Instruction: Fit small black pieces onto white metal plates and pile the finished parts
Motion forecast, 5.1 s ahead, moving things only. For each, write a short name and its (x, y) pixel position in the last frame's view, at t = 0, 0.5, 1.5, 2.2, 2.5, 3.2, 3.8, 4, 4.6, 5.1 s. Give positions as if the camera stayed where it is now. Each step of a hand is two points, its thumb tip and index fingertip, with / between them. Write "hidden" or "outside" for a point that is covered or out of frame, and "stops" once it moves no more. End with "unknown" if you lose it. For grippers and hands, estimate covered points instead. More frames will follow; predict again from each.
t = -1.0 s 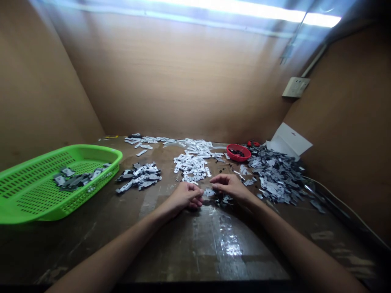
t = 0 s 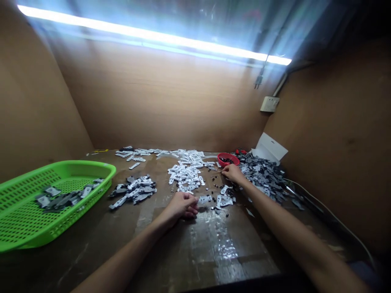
white slotted metal plate: hidden hidden hidden hidden hidden hidden hidden hidden (208, 188) (203, 197)
right hand: (223, 172)/(222, 173) (236, 187)/(230, 187) (216, 184)/(214, 182) (206, 200)/(199, 184) (205, 203)/(196, 188) (237, 174)/(233, 172) (233, 185)/(226, 184) (229, 187)/(224, 186) (216, 186)/(212, 184) (209, 192)/(208, 193)

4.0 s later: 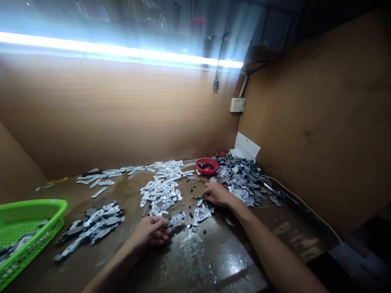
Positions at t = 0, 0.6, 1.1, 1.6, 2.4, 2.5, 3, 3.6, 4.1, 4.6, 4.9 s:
grey metal plate: (177, 219) (175, 219) (175, 223) (174, 222) (173, 217) (173, 218) (174, 217) (170, 221) (166, 220) (157, 220) (152, 219)
white slotted metal plate: hidden (178, 208) (174, 219) (173, 220) (173, 216) (173, 217) (173, 217) (170, 220) (166, 219) (157, 219) (152, 218)
left hand: (171, 218)/(168, 225) (169, 221)/(168, 227) (169, 221)/(168, 228) (168, 222)/(168, 227) (166, 218)/(168, 223) (166, 219)/(168, 223) (169, 218)/(169, 218) (169, 221)/(173, 222) (168, 218)/(169, 218) (163, 216)/(164, 217) (157, 215)/(161, 216)
right hand: (206, 198)/(201, 198) (185, 204)/(184, 201) (179, 212)/(180, 212) (178, 212)/(179, 212) (181, 209)/(185, 217) (181, 210)/(187, 218) (179, 212)/(185, 217) (177, 211)/(176, 218) (180, 198)/(179, 191) unknown

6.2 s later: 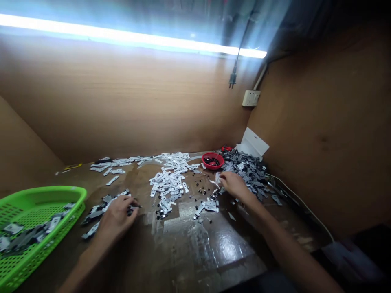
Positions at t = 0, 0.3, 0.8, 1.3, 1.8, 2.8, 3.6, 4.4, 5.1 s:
grey metal plate: (133, 207) (124, 208) hidden hidden hidden hidden hidden hidden hidden
white slotted metal plate: (133, 206) (124, 207) hidden hidden hidden hidden hidden hidden hidden
left hand: (140, 209)/(139, 208) (127, 213)/(127, 208) (168, 138)/(164, 125) (183, 202)/(187, 199) (184, 208)/(187, 206) (188, 210)/(185, 209) stops
right hand: (219, 182)/(218, 181) (227, 187)/(227, 187) (223, 188)/(220, 188) (221, 186)/(220, 187) (196, 202)/(193, 201) (215, 196)/(213, 196) (206, 196)/(204, 196) (202, 206)/(202, 205) (201, 203)/(199, 203)

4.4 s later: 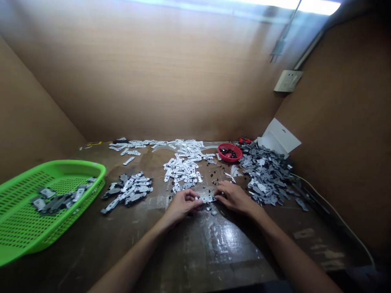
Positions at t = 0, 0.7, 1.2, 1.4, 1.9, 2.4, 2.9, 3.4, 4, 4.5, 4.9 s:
handful of small black pieces: hidden hidden hidden hidden hidden hidden hidden (222, 151) (217, 165) (217, 168) (217, 171)
right hand: (217, 198)/(216, 197) (216, 195)/(215, 195) (213, 199)/(211, 199) (214, 196)/(212, 196) (214, 193)/(217, 201) (215, 191)/(218, 197) (228, 161)/(226, 162) (219, 150)/(219, 148) (219, 169)/(216, 166) (212, 175)/(209, 175) (213, 178)/(211, 177)

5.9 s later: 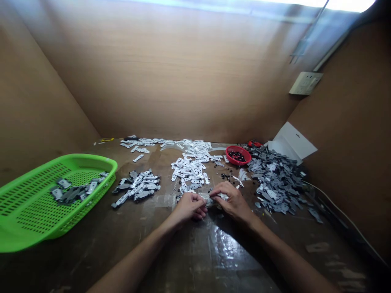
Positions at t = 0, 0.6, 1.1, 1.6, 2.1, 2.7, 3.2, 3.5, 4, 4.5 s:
white slotted metal plate: hidden hidden hidden hidden (250, 174) (231, 176) (232, 181) (235, 181) (221, 190) (213, 198)
right hand: (215, 197)/(212, 197) (214, 203)/(208, 201) (233, 184)/(228, 182) (266, 190)/(260, 189) (253, 175)/(250, 173) (235, 181)/(231, 177) (237, 181)/(234, 186) (236, 183)/(238, 176) (229, 188)/(228, 188) (220, 194)/(220, 195)

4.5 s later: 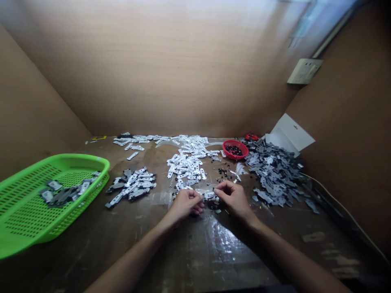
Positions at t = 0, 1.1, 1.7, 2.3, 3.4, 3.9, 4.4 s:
grey metal plate: (208, 197) (207, 195) (209, 196) (205, 195) (153, 187) stops
white slotted metal plate: (209, 195) (208, 193) (209, 193) (205, 194) (153, 185) stops
grey metal plate: hidden hidden hidden hidden (214, 205) (207, 201) (211, 197)
left hand: (206, 196)/(202, 202) (204, 193)/(202, 199) (205, 194)/(203, 199) (206, 196)/(205, 197) (213, 208)/(214, 207) (203, 198)/(201, 208) (209, 200)/(202, 204)
right hand: (217, 190)/(216, 191) (218, 188)/(215, 185) (218, 190)/(221, 196) (214, 194)/(215, 200) (225, 201)/(218, 200) (228, 178)/(224, 175) (233, 178)/(230, 176)

